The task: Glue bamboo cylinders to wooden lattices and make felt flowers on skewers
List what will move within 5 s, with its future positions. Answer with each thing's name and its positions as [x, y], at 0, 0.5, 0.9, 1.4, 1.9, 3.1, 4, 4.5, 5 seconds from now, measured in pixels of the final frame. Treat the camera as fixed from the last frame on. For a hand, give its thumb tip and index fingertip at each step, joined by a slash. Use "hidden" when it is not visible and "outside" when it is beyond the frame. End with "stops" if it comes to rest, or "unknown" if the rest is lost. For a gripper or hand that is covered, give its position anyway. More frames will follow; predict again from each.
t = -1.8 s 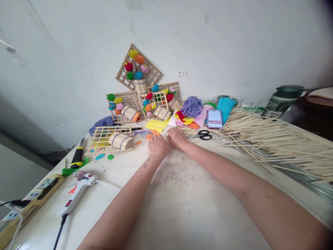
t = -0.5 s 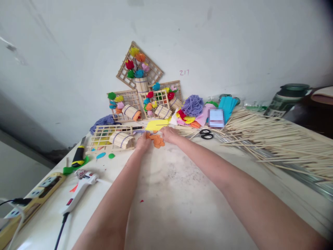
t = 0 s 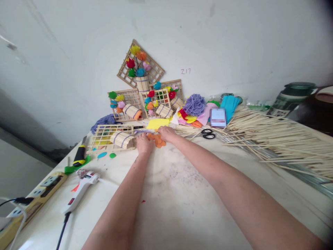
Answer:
orange felt flower cutouts: [158, 140] [158, 140] [159, 141] [159, 141] [161, 144] stops
left hand: [149, 138]/[148, 134] [150, 138]/[150, 134] [150, 136]/[149, 136] [150, 135]/[149, 135] [151, 135]/[154, 136] [158, 141]/[157, 136] [159, 141]/[159, 139] [157, 139]/[159, 140] [158, 137]/[158, 140]

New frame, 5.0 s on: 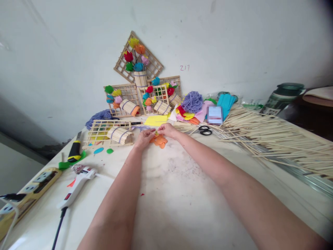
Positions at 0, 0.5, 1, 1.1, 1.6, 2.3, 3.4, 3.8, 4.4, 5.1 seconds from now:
orange felt flower cutouts: [160, 141] [160, 141] [160, 141] [160, 141] [166, 144] [171, 148] stops
left hand: [156, 133]/[156, 136] [156, 133]/[154, 138] [156, 136]/[158, 134] [156, 137]/[159, 134] [167, 141]/[168, 136] [167, 145]/[165, 138] [173, 131]/[173, 129] [176, 130]/[174, 121] [172, 130]/[170, 121] [155, 134]/[158, 134]
right hand: [158, 133]/[158, 133] [159, 128]/[158, 129] [164, 128]/[162, 127] [163, 133]/[161, 131] [175, 131]/[173, 127] [183, 134]/[178, 128] [185, 124]/[185, 123] [184, 124]/[185, 123] [185, 125]/[184, 125] [177, 128]/[176, 129]

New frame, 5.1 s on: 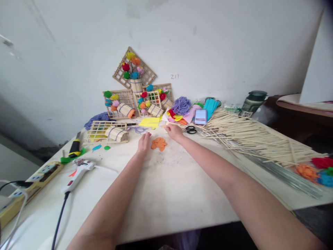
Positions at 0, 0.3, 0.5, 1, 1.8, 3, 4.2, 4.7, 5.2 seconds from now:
left hand: [147, 132]/[150, 133] [151, 134]/[155, 135] [149, 137]/[146, 136] [158, 143]/[156, 145] [157, 141]/[158, 142] [157, 144]/[156, 145] [161, 148]/[156, 149] [164, 147]/[160, 149] [166, 147]/[162, 150]
right hand: [166, 127]/[167, 129] [157, 139]/[153, 139] [164, 139]/[164, 139] [158, 144]/[160, 147] [164, 140]/[156, 141] [160, 150]/[152, 141] [188, 132]/[184, 128] [187, 130]/[187, 130] [184, 128]/[183, 129]

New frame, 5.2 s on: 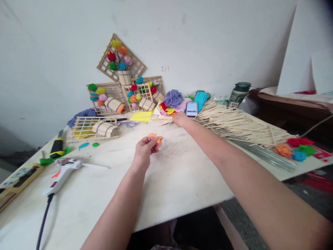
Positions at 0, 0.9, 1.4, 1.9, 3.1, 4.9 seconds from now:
right hand: [177, 120]/[176, 121] [167, 122]/[165, 123] [175, 122]/[174, 123] unknown

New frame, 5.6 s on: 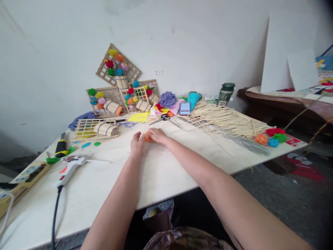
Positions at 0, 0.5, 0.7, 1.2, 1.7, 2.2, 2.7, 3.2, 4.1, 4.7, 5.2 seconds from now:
white hot glue gun: [71, 167] [71, 167] [71, 167] [71, 167] [74, 162] [77, 157] [136, 118] [152, 117] [160, 113] [163, 119] [161, 122]
orange felt flower cutouts: [148, 136] [151, 139] [150, 139] [148, 140] [147, 141] [147, 140] [156, 139] [156, 139] [156, 139] [156, 139] [160, 139]
left hand: [145, 135]/[142, 133] [140, 134]/[138, 133] [140, 135]/[139, 135] [126, 133]/[124, 131] unknown
right hand: [148, 133]/[147, 131] [153, 131]/[150, 129] [152, 135]/[150, 133] [150, 136]/[148, 132] [152, 134]/[149, 132] [151, 133]/[147, 133] [146, 122]/[142, 128] [147, 123]/[146, 127] [163, 119]/[162, 113] [166, 124]/[165, 116] [166, 129]/[165, 121]

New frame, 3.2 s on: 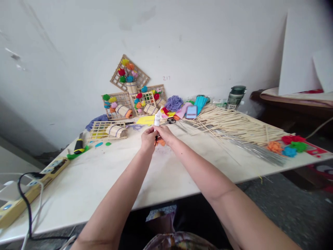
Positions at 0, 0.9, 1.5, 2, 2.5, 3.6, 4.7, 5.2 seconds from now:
white hot glue gun: [157, 121] [165, 117] [168, 122] [167, 125] [167, 124] [170, 129] [165, 135] [164, 135]
orange felt flower cutouts: [161, 142] [161, 142] [161, 142] [162, 142] [162, 142] hidden [144, 142] [142, 144]
left hand: [161, 131]/[159, 128] [188, 158]/[182, 152] [159, 134]/[156, 144] [164, 144]/[163, 143] [165, 146]/[161, 145] [155, 140]/[157, 141] [142, 137]/[143, 139] [140, 141]/[136, 142]
right hand: [153, 127]/[152, 130] [168, 122]/[168, 117] [170, 128]/[170, 120] [171, 132]/[170, 125] [172, 131]/[171, 125] [172, 133]/[172, 126] [166, 138]/[167, 134] [166, 137]/[167, 134]

